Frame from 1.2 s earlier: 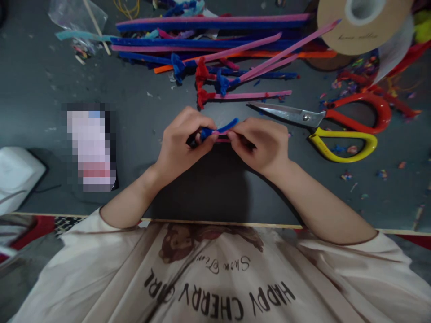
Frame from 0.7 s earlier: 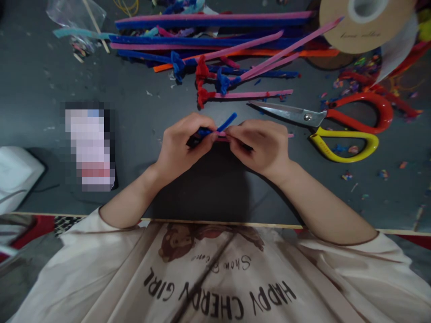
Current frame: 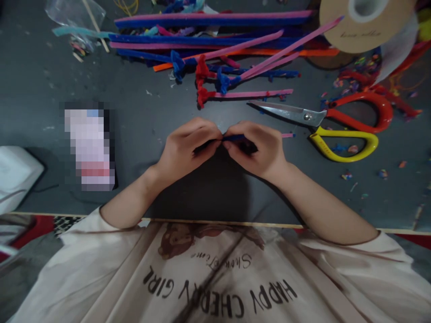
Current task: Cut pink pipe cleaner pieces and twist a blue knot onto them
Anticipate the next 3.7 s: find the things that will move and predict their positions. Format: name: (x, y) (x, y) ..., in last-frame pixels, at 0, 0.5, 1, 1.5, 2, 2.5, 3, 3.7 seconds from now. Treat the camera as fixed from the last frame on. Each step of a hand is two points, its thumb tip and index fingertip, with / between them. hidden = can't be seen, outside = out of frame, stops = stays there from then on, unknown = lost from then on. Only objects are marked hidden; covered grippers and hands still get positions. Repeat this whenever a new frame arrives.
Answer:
right hand: (225, 144)/(222, 140) (227, 142)/(222, 144) (228, 145)/(221, 145) (233, 140)/(223, 143) (224, 148)/(225, 151) (224, 145)/(226, 149) stops

